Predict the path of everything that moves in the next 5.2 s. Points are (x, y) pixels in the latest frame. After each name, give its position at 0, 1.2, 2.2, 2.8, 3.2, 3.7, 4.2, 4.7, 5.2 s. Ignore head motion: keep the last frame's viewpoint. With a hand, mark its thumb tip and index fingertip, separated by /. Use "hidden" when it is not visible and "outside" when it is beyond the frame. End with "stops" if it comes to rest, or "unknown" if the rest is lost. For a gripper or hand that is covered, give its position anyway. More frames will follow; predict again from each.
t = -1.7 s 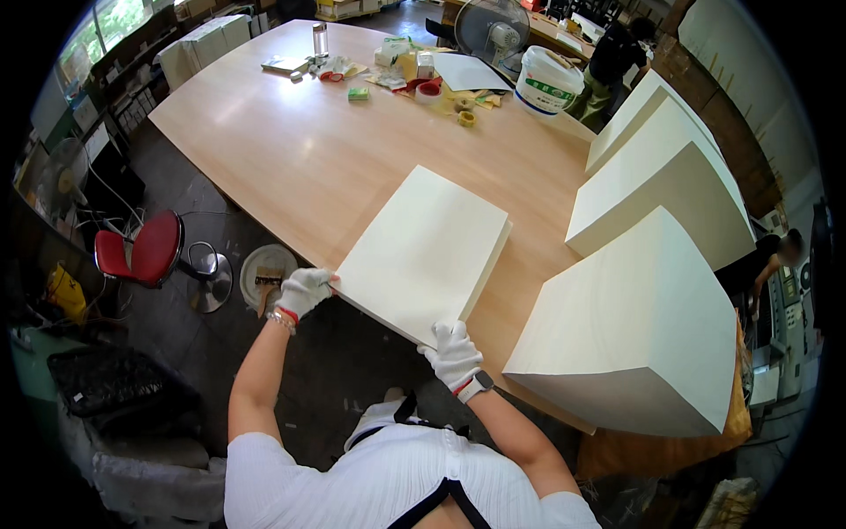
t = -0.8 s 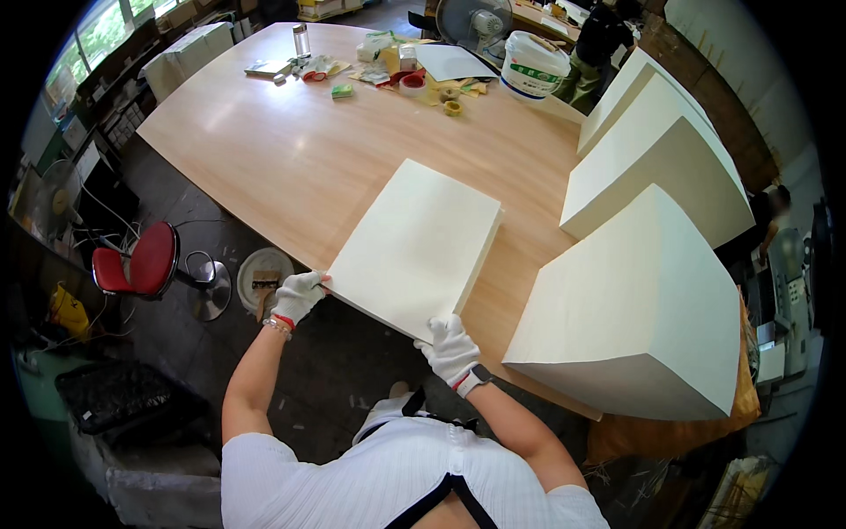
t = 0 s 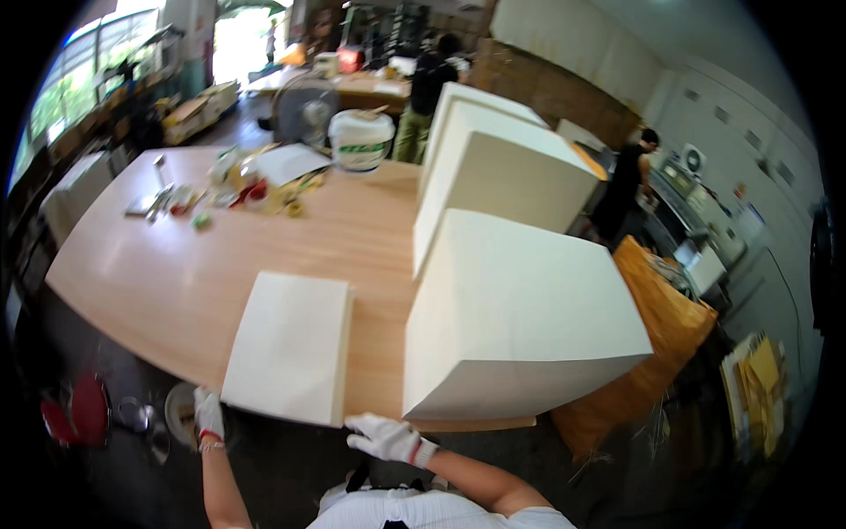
batch of cream paper sheets: (531, 291) (504, 261) (499, 262) stops
left hand: (212, 389)/(208, 380) (588, 328)/(592, 328) (589, 348)/(603, 327) (595, 348)/(616, 321) (601, 334)/(625, 317) (591, 348)/(609, 326) (595, 346)/(616, 325) (598, 341)/(621, 325) (590, 334)/(625, 315)
right hand: (350, 442)/(344, 423) (639, 302)/(644, 298) (649, 298)/(639, 314) (648, 304)/(643, 306) (646, 304)/(642, 308) (648, 305)/(643, 306) (649, 302)/(642, 316) stops

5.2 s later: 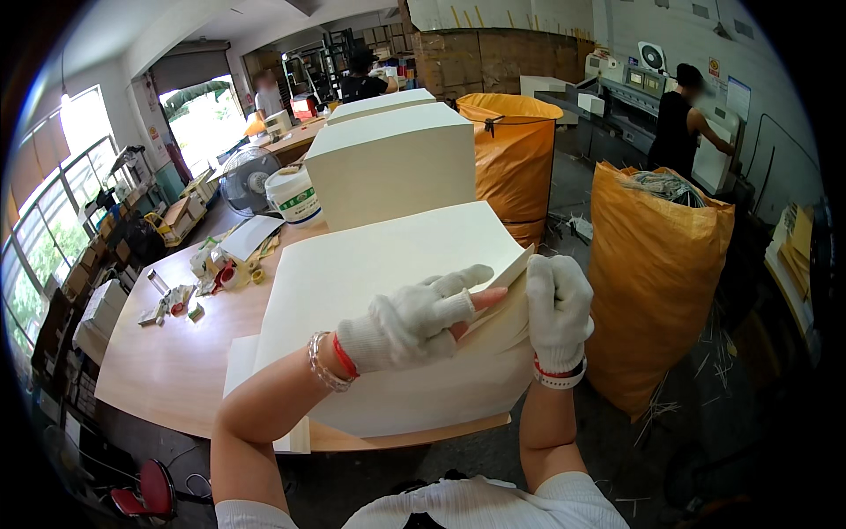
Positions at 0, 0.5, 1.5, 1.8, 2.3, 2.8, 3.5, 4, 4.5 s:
left hand: (454, 331)/(493, 295) (463, 345)/(478, 313) (453, 324)/(492, 290) (466, 338)/(483, 313) (464, 335)/(474, 315) (463, 337)/(470, 318) (460, 335)/(480, 324) (465, 341)/(465, 323) (459, 333)/(462, 322)

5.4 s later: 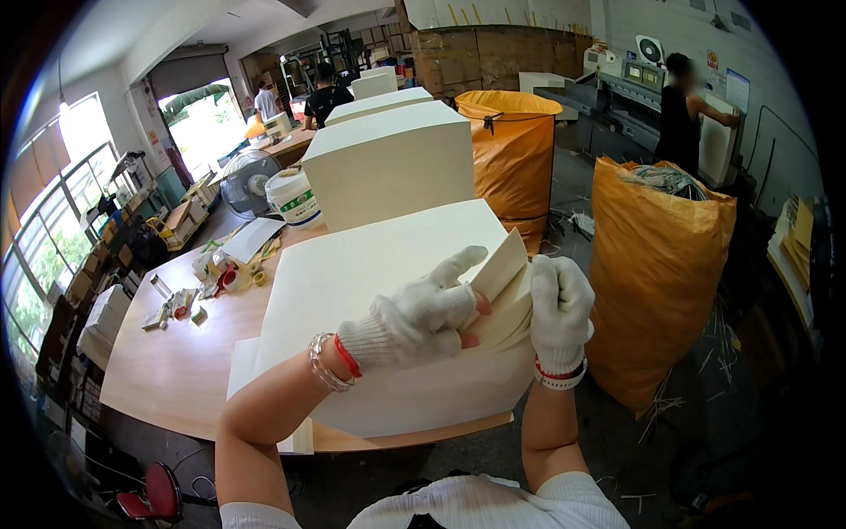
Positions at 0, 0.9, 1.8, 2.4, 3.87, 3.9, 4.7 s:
left hand: (459, 335)/(474, 314) (463, 344)/(474, 317) (458, 335)/(466, 320) (458, 338)/(478, 317) (462, 345)/(479, 316) (462, 346)/(480, 316) (454, 335)/(482, 293)
right hand: (536, 264)/(536, 277) (535, 263)/(539, 282) (537, 264)/(537, 279) (538, 268)/(540, 281) (540, 270)/(541, 281) (540, 270)/(541, 281) (478, 339)/(476, 316)

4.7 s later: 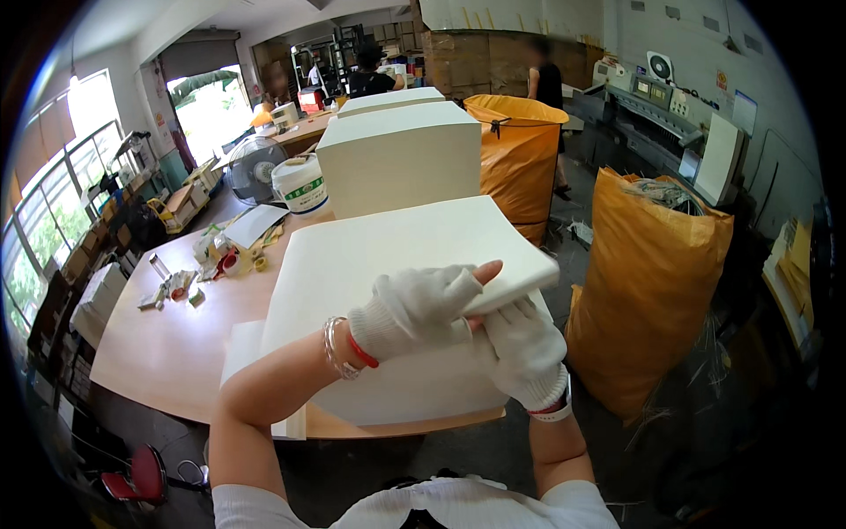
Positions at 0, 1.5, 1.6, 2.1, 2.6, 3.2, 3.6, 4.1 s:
batch of cream paper sheets: (397, 258) (158, 273) (180, 280) (277, 370) (270, 377) (268, 378) (268, 376) (246, 355)
left hand: (459, 322)/(488, 282) (192, 339)/(146, 329) (221, 337)/(180, 320) (238, 412)/(233, 398) (243, 435)/(239, 423) (236, 434)/(236, 426) (236, 429)/(235, 426) (205, 376)/(191, 359)
right hand: (482, 327)/(481, 305) (246, 398)/(249, 351) (263, 419)/(262, 376) (309, 408)/(325, 388) (310, 444)/(307, 415) (307, 445)/(303, 420) (304, 443)/(304, 419) (384, 424)/(383, 405)

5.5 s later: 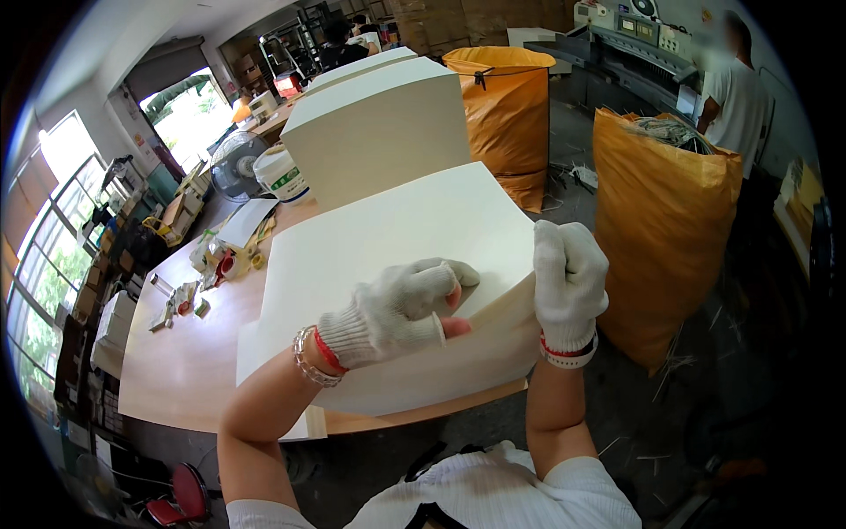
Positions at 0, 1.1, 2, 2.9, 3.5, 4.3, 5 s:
left hand: (457, 329)/(441, 310) (444, 305)/(476, 283) (467, 320)/(484, 288) (464, 324)/(486, 294) (465, 320)/(488, 293) (467, 320)/(486, 284) (462, 321)/(489, 283)
right hand: (541, 236)/(535, 231) (537, 228)/(539, 248) (546, 230)/(547, 240) (539, 230)/(539, 243) stops

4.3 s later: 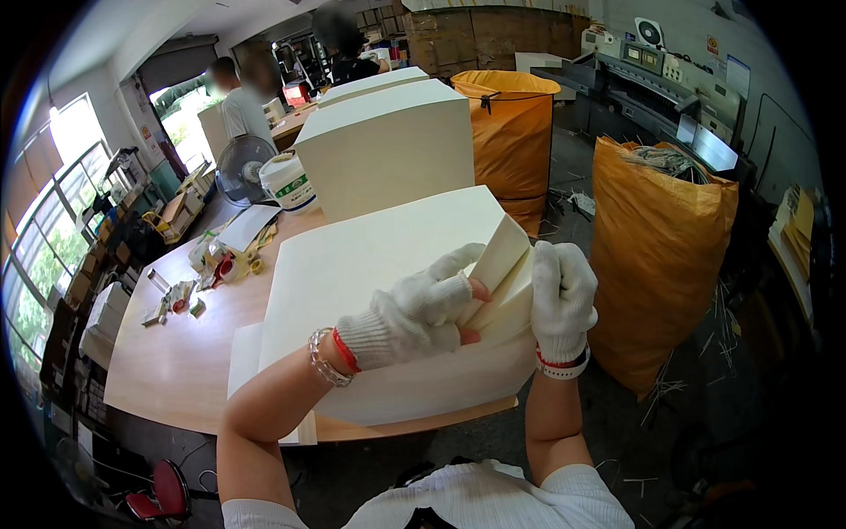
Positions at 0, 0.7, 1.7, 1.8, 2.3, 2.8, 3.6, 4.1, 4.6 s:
left hand: (467, 332)/(487, 299) (462, 333)/(490, 298) (469, 329)/(487, 297) (469, 328)/(482, 300) (463, 322)/(488, 297) (474, 328)/(482, 299) (468, 333)/(486, 312) (458, 322)/(471, 316) (467, 332)/(475, 311)

